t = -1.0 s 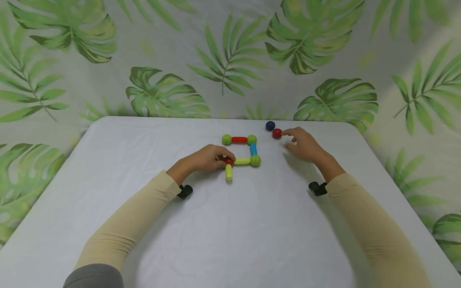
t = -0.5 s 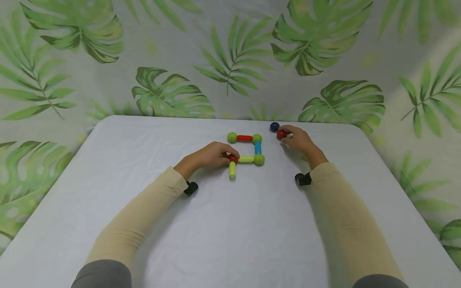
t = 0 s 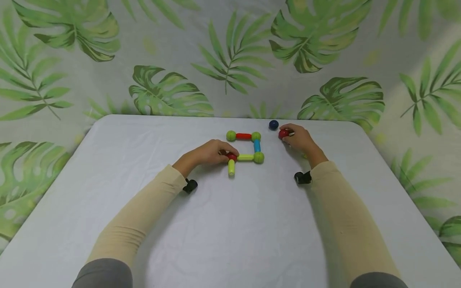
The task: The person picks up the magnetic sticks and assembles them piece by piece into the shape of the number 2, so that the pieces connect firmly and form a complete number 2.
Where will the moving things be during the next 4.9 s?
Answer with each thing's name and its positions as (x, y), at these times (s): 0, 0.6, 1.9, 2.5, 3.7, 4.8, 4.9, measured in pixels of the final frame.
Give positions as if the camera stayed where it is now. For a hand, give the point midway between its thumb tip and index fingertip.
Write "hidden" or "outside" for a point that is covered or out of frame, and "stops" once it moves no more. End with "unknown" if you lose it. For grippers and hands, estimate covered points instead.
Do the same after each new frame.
red magnetic ball: (284, 134) (288, 144) (271, 187) (244, 190) (233, 181) stops
right hand: (284, 134) (289, 144) (273, 187) (247, 188) (237, 180) (277, 191) (291, 190)

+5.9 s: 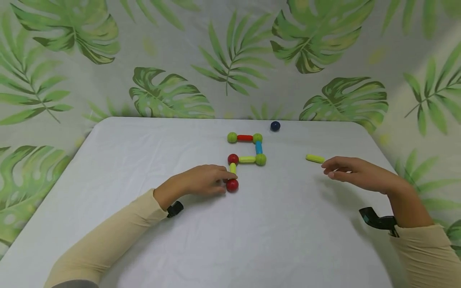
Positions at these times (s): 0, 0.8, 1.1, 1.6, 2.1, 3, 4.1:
yellow-green magnetic stick: (315, 158) (315, 158) (315, 158) (315, 158) (315, 160) (308, 168) (289, 181)
right hand: (328, 171) (332, 170) (336, 166) (322, 158) (312, 160) (307, 168) (288, 181)

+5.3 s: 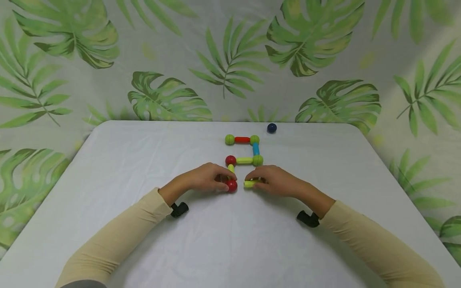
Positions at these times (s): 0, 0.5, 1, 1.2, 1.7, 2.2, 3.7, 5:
dark blue magnetic ball: (272, 128) (272, 128) (272, 128) (272, 128) (272, 128) (272, 128) (273, 132) (302, 169)
right hand: (252, 183) (247, 183) (245, 184) (245, 184) (269, 161) (289, 145) (275, 131) (303, 170)

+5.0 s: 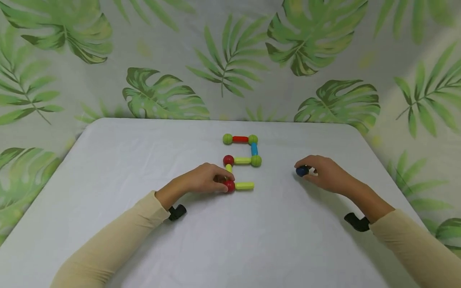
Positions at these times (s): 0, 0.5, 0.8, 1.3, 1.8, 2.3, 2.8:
dark blue magnetic ball: (302, 170) (294, 187) (286, 189) (269, 187) (264, 185) stops
right hand: (302, 171) (293, 188) (286, 190) (269, 187) (264, 185) stops

